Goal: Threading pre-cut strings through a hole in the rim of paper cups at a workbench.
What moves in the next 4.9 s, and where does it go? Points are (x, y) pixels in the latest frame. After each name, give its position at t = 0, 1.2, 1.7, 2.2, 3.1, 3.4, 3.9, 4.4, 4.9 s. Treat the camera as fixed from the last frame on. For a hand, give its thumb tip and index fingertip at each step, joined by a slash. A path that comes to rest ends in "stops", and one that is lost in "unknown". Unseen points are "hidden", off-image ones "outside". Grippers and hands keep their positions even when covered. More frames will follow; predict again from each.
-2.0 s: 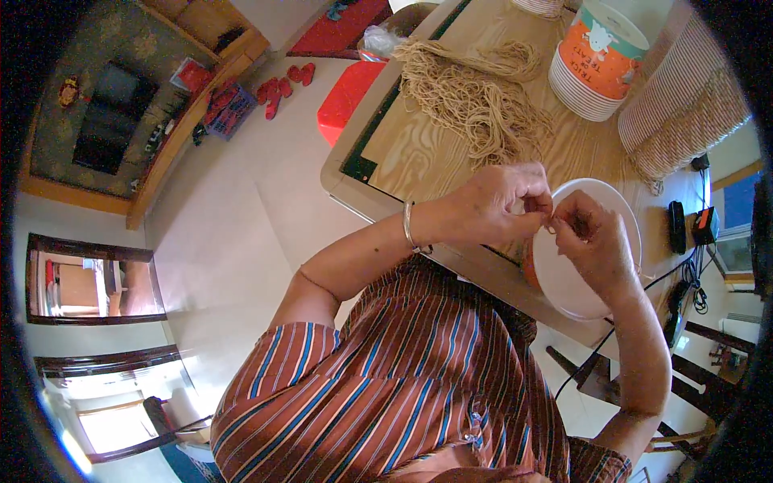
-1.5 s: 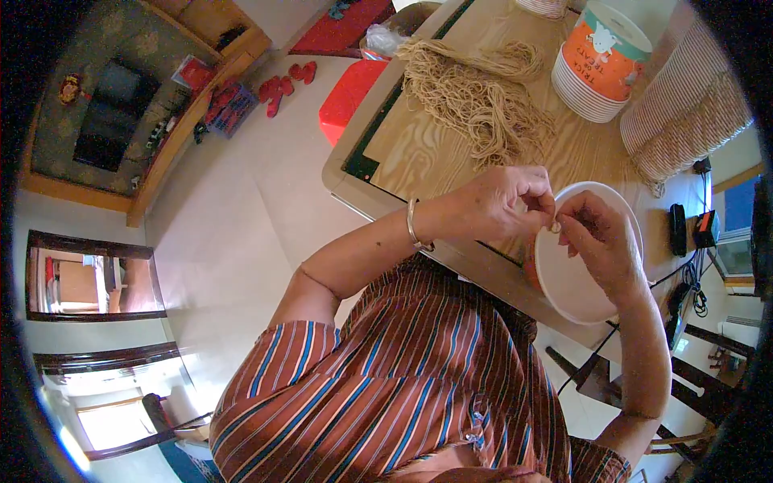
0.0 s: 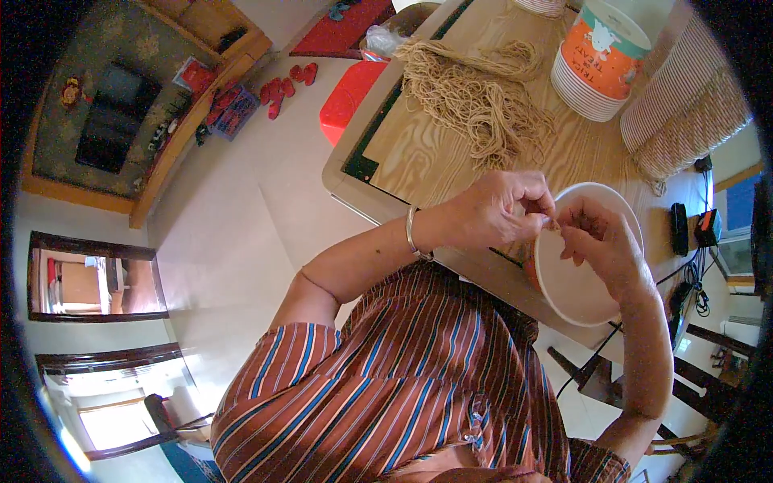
right hand: (563, 228)/(560, 228) (560, 227)/(558, 227) (562, 212)/(556, 234) (568, 207)/(563, 236) (560, 231)/(563, 221) (564, 221)/(562, 230) (574, 214)/(570, 226) (559, 229)/(562, 224) (568, 217)/(563, 228)

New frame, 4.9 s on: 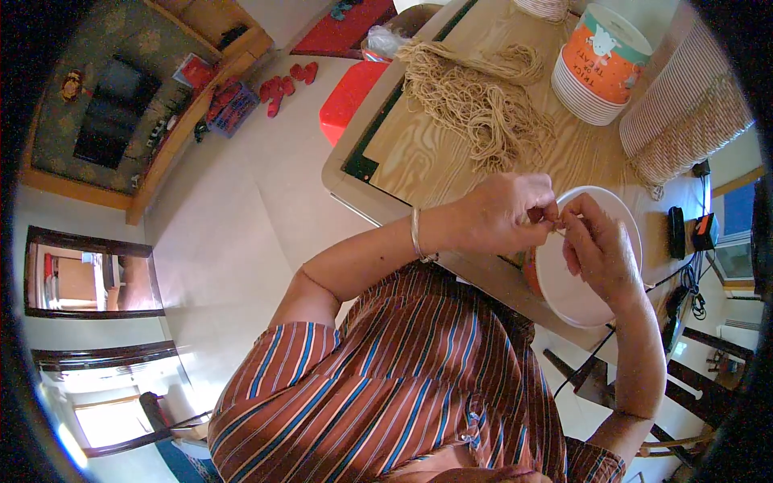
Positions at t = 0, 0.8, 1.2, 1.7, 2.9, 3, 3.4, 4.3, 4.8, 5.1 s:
piece of tan string: (560, 227) (554, 223) (553, 220) (552, 225) (544, 224) (544, 219) (548, 213) (550, 210) (553, 213) (555, 214)
left hand: (546, 230)/(546, 221) (542, 223)/(546, 222) (545, 225)/(546, 219) (542, 227)/(542, 219) (525, 217)/(529, 202) (532, 222)/(536, 207) (534, 227)/(534, 216) (512, 199)/(518, 187) (525, 219)/(529, 210) (522, 226)/(530, 218)
right hand: (568, 218)/(564, 229) (559, 244)/(562, 230) (555, 234)/(562, 226) (556, 232)/(561, 234) (556, 226)/(559, 226) (554, 223)/(559, 221) (554, 204)/(557, 204) (566, 196)/(561, 188) (569, 199)/(563, 186) (576, 194)/(571, 182)

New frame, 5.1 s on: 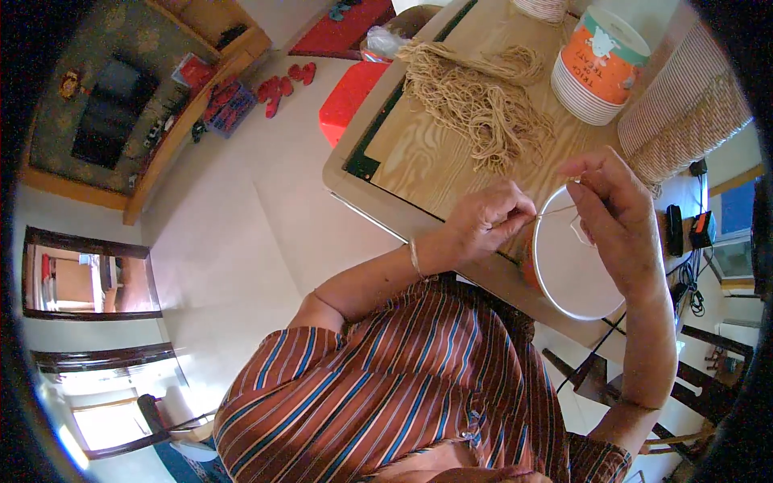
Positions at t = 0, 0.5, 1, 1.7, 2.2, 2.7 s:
piece of tan string: (557, 210) (573, 206) (591, 191) (585, 178) (599, 178) hidden
left hand: (525, 222)/(532, 214) (538, 224)/(537, 213) (539, 216)/(532, 211) (534, 192)/(529, 190) (546, 214)/(534, 206) (552, 207)/(537, 204)
right hand: (577, 190)/(572, 178) (614, 196)/(607, 179) (645, 173)/(645, 169) (631, 196)/(625, 197) (635, 251)/(648, 262) (632, 267)/(633, 283)

